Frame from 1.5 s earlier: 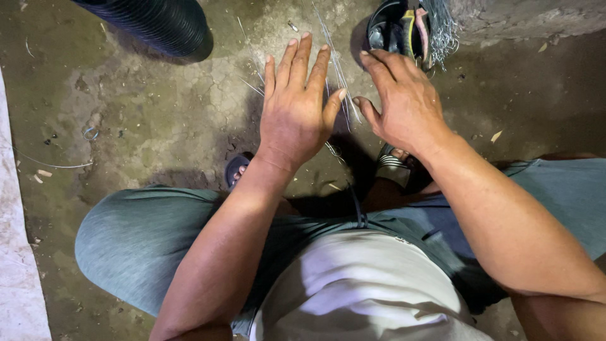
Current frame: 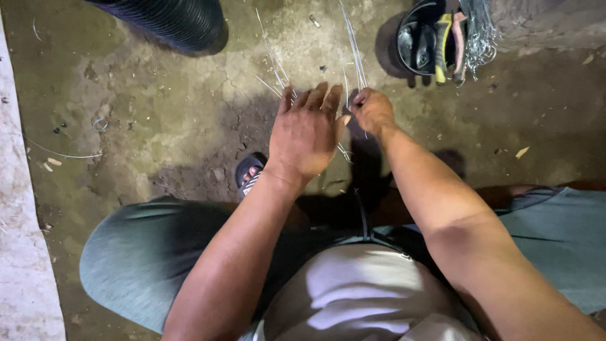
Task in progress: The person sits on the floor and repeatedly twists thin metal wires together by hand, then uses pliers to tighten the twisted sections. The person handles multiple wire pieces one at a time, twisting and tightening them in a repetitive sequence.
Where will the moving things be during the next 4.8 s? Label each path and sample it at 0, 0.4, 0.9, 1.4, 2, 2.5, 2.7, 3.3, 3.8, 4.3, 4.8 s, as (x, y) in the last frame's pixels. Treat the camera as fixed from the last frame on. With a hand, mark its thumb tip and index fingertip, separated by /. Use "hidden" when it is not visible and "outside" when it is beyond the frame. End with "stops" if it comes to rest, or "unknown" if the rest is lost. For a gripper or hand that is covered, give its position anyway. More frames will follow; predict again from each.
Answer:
thin metal wires with a looped end: (345, 78) (343, 63) (341, 61) (346, 58) (344, 64) (331, 109) (333, 130) (336, 133) (343, 136) (399, 170) (363, 131)
left hand: (343, 120)/(337, 85) (345, 115)/(334, 76) (334, 104)/(319, 60) (334, 110)/(320, 67) (333, 112)/(320, 69) (329, 109)/(315, 62) (328, 109)/(312, 58) (323, 115)/(307, 59) (313, 109)/(324, 73) (387, 154)/(392, 133) (350, 113)/(350, 92)
right hand: (351, 109)/(358, 102) (345, 100)/(352, 91) (347, 105)/(354, 96) (346, 108)/(356, 96) (348, 104)/(351, 101) (334, 140)/(333, 133) (329, 162)/(336, 153) (340, 154)/(332, 146) (366, 137)/(368, 131) (425, 124)/(417, 134) (405, 137)/(385, 111)

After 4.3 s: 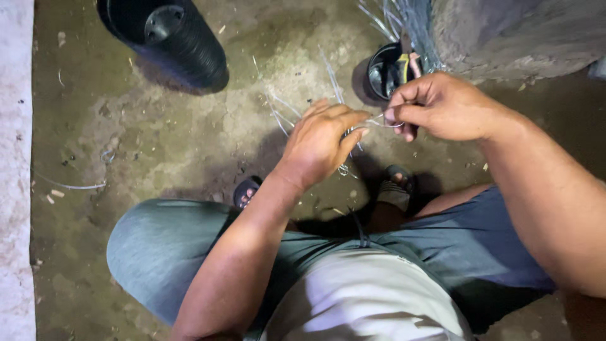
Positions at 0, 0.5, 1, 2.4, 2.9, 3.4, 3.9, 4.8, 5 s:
thin metal wires with a looped end: (369, 121) (336, 84) (346, 90) (358, 95) (359, 97) (362, 101) (366, 94) (355, 104) (354, 104)
left hand: (364, 133)/(366, 118) (333, 97)/(332, 84) (344, 102)/(343, 88) (355, 104)/(354, 96) (355, 105)/(354, 97) (360, 102)/(365, 101) (359, 106)/(359, 92) (355, 108)/(356, 103) (353, 109)/(351, 102)
right hand: (391, 113)/(386, 123) (377, 123)/(360, 105) (370, 96)/(362, 88) (374, 91)/(370, 88) (373, 97)/(372, 82) (378, 91)/(376, 90) (384, 88)/(386, 89) (383, 97)/(378, 89) (398, 87)/(386, 83)

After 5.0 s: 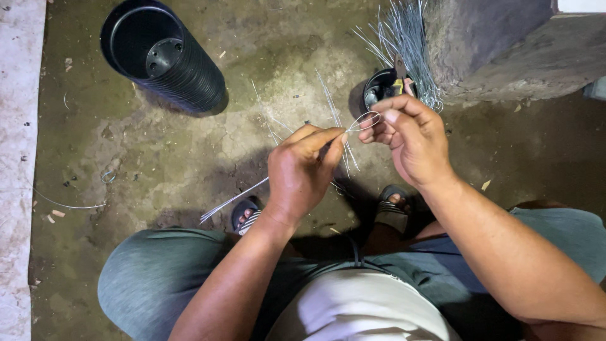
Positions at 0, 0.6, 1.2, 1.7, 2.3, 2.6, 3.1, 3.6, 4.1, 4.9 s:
thin metal wires with a looped end: (346, 132) (348, 136) (349, 133) (347, 134) (347, 136) (343, 137) (344, 136) (344, 136) (344, 142) (355, 155)
left hand: (344, 139)/(342, 131) (348, 142)/(347, 132) (346, 141)/(348, 132) (343, 142)/(343, 132) (341, 148)/(343, 139) (337, 143)/(344, 139) (339, 144)/(344, 142) (340, 144)/(344, 143) (342, 148)/(339, 141) (347, 166)/(350, 157)
right hand: (390, 114)/(377, 110) (367, 125)/(363, 127) (369, 122)/(363, 123) (372, 129)/(362, 124) (372, 130)/(367, 130) (365, 133)/(359, 132) (357, 137)/(353, 131) (358, 144)/(356, 134) (355, 160)/(352, 149) (362, 146)/(357, 149)

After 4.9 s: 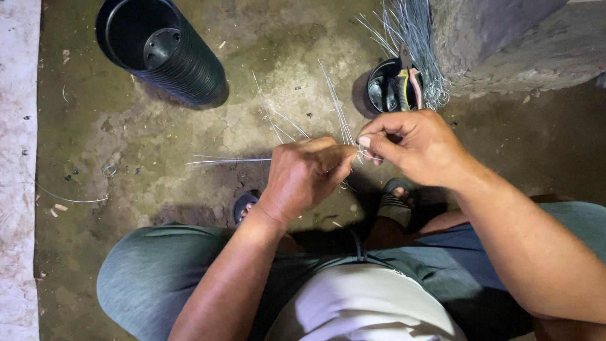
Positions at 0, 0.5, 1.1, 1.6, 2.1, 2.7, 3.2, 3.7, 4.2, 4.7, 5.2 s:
thin metal wires with a looped end: (358, 150) (356, 144) (347, 137) (354, 151) (359, 148) (356, 150) (352, 151) (352, 148) stops
left hand: (349, 161)/(352, 152) (346, 157)/(351, 145) (339, 143)/(341, 135) (347, 160)/(351, 159) (346, 162)/(353, 150) (350, 162)/(353, 150) (345, 161)/(351, 161) (347, 158)/(347, 154) (345, 153)/(348, 156) (348, 147)/(348, 144) (346, 154)/(336, 157)
right hand: (365, 140)/(360, 143) (367, 149)/(358, 154) (359, 145)/(349, 149) (367, 144)/(361, 146) (372, 140)/(365, 140) (368, 148)/(363, 147) (363, 151)/(355, 150) (362, 149)/(359, 148) (358, 147)/(356, 150) (359, 153)/(360, 147) (365, 152)/(364, 146)

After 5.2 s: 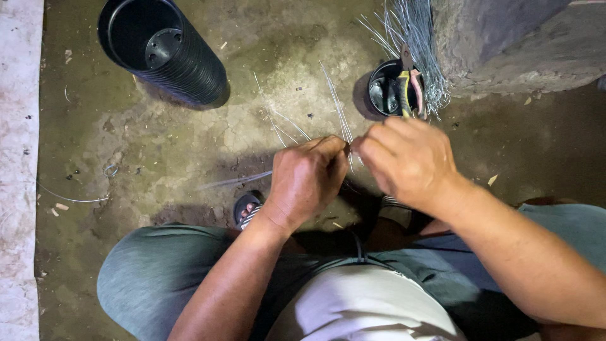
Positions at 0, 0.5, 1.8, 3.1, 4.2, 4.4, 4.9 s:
thin metal wires with a looped end: (347, 148) (355, 160) (344, 141) (361, 164) (359, 158) (358, 159) (362, 164)
left hand: (346, 155)/(336, 158) (348, 171)/(351, 161) (338, 150)/(339, 145) (351, 177)/(352, 171) (350, 172)/(350, 164) (349, 171)/(349, 161) (351, 180)/(356, 167)
right hand: (365, 153)/(364, 147) (363, 150)/(358, 156) (355, 152)/(361, 151) (366, 157)/(370, 163) (371, 169)/(370, 157) (371, 167)/(370, 149) (369, 172)/(366, 170)

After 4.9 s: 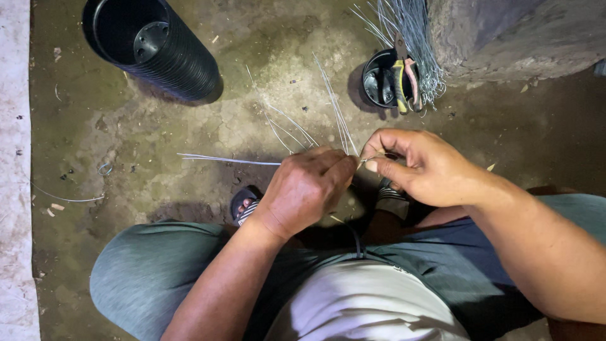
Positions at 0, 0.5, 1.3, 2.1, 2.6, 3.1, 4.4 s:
thin metal wires with a looped end: (360, 161) (357, 155) (354, 156) (357, 159) (354, 162) (357, 173) (354, 173)
left hand: (349, 178)/(353, 164) (349, 165)/(350, 159) (351, 164)/(348, 160) (345, 176)/(348, 165) (344, 175)/(343, 167) (339, 194)/(354, 178) (338, 180)/(345, 174)
right hand: (367, 169)/(364, 167) (373, 168)/(366, 161) (368, 162)/(366, 154) (373, 151)/(367, 152) (365, 168)/(367, 158) (364, 179)/(366, 181) (365, 177)/(365, 169)

